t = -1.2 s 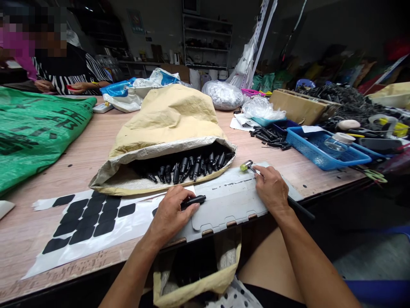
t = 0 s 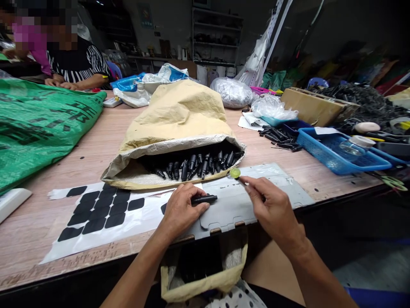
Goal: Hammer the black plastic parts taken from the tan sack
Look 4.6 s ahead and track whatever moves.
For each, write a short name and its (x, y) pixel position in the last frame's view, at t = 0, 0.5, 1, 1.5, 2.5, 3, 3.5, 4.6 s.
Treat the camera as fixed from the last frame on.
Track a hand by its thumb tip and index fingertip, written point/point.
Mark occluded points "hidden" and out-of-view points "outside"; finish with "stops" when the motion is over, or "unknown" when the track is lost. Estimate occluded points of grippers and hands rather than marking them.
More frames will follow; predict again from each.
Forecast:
small mallet with yellow tip: (259, 195) (279, 188) (279, 188) (279, 190) (281, 190) (280, 189) (256, 196) (277, 190)
black plastic part: (204, 199) (205, 198) (217, 222) hidden hidden hidden hidden hidden
black plastic part: (160, 174) (160, 174) (160, 174) (160, 174) (152, 173) (206, 199) stops
left hand: (205, 204)/(206, 199) (207, 200)/(205, 198) (212, 221)/(214, 230) (213, 271)/(215, 273) (158, 174)/(150, 176) (206, 202)/(205, 198) stops
right hand: (249, 187)/(239, 178) (262, 176)/(258, 170) (261, 176)/(258, 170) (262, 176)/(258, 169) (261, 176)/(258, 169) (261, 176)/(257, 170) (246, 188)/(236, 177) (260, 177)/(254, 170)

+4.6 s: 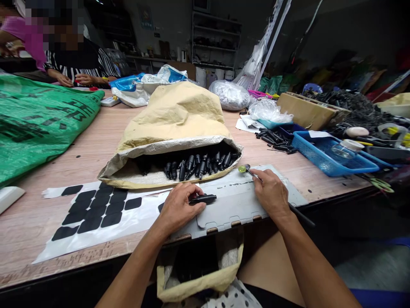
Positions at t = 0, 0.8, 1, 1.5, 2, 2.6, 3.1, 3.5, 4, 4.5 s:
small mallet with yellow tip: (272, 191) (272, 193) (272, 194) (271, 193) (273, 194) (272, 193) (272, 194) (253, 199) (241, 209) (268, 192)
black plastic part: (204, 199) (203, 193) (224, 256) hidden hidden hidden hidden hidden hidden hidden
black plastic part: hidden hidden hidden hidden (184, 168) (196, 196) (202, 198) stops
left hand: (203, 203)/(203, 197) (200, 190)/(198, 207) (216, 245)/(215, 257) (207, 249)/(205, 260) (185, 172)/(182, 161) (202, 200)/(198, 194) (203, 202)/(203, 197) (203, 202)/(203, 196) (204, 202)/(205, 196) (200, 202)/(203, 197)
right hand: (256, 178)/(251, 171) (256, 180)/(250, 172) (256, 179)/(250, 171) (255, 179)/(250, 172) (255, 179)/(250, 171) (254, 179)/(250, 171) (255, 179)/(250, 171) (243, 190)/(233, 177) (230, 202)/(217, 187) (254, 178)/(246, 170)

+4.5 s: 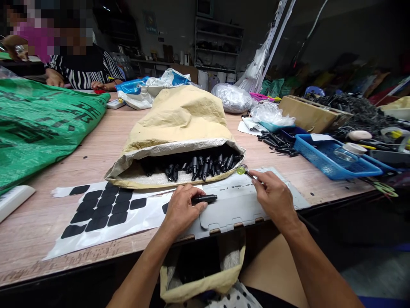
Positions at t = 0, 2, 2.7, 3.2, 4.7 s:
small mallet with yellow tip: (271, 194) (274, 190) (275, 189) (247, 206) (276, 191)
black plastic part: hidden (166, 169) (203, 198) (203, 198) (224, 272)
left hand: (203, 203)/(206, 198) (171, 165)/(166, 167) (204, 201)/(204, 197) (204, 201)/(204, 197) (219, 264)/(220, 271)
right hand: (256, 180)/(249, 171) (258, 176)/(255, 169) (259, 175)/(255, 169) (237, 199)/(226, 186) (259, 176)/(257, 170)

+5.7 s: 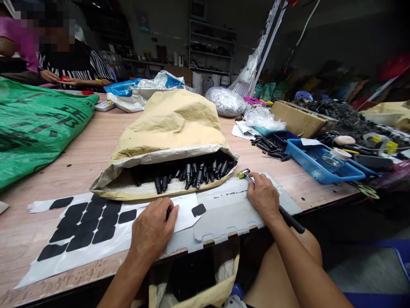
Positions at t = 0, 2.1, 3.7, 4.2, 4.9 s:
small tan sack with rolled rim: (194, 277) hidden (207, 272) (204, 271) (203, 262)
right hand: (252, 182)/(250, 176) (253, 184)/(250, 176) (246, 257)/(247, 277) (244, 259)/(257, 278) (269, 207)/(265, 202)

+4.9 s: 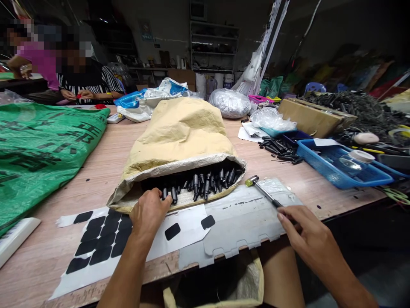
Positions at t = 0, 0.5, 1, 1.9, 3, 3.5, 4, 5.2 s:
small mallet with yellow tip: (279, 206) (277, 204) (250, 236) (262, 221) (276, 212) (277, 213) (278, 215) (245, 231)
black plastic part: (165, 194) (208, 219) (206, 219) (208, 219) hidden hidden hidden hidden
black plastic part: (174, 195) (174, 195) (174, 195) (174, 195) (174, 195) (174, 197) (208, 216) (206, 217)
left hand: (167, 195)/(161, 197) (209, 220)/(210, 217) (211, 221)/(212, 217) (208, 223)/(210, 219) (214, 295)/(219, 288) (166, 200)/(176, 195) (207, 218)/(210, 216) (206, 221)/(206, 218)
right hand: (280, 219)/(276, 212) (274, 203)/(274, 202) (251, 239)/(239, 219) (261, 226)/(250, 206) (270, 208)/(263, 196) (270, 207)/(264, 196) (270, 208)/(264, 196) (245, 232)/(230, 213)

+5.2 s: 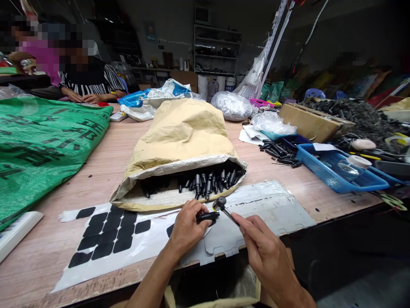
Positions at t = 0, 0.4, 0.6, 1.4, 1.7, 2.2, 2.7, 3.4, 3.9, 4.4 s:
small mallet with yellow tip: (245, 231) (264, 216) (278, 210) (278, 209) (278, 208) (279, 210) (276, 203) (246, 230) (256, 222) (280, 209)
black plastic part: hidden hidden hidden hidden (197, 191) (198, 198) (207, 214) stops
left hand: (206, 220)/(207, 217) (206, 220)/(207, 216) (206, 221)/(207, 216) (211, 297)/(215, 287) (203, 196)/(200, 199) (198, 202)/(198, 196) (209, 215)/(208, 210) (208, 220)/(210, 215) stops
right hand: (245, 231)/(231, 213) (259, 212)/(253, 199) (269, 202)/(264, 194) (269, 200)/(266, 193) (269, 200)/(266, 192) (270, 200)/(266, 192) (269, 197)/(264, 192) (244, 230)/(231, 211) (251, 219)/(241, 202) (269, 198)/(264, 189)

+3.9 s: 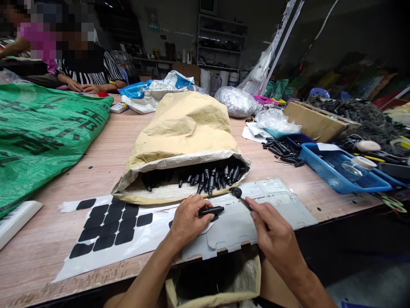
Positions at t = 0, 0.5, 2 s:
small mallet with yellow tip: (261, 219) (283, 207) (284, 207)
right hand: (256, 216)/(247, 199) (272, 196)/(267, 187) (271, 195)/(267, 187)

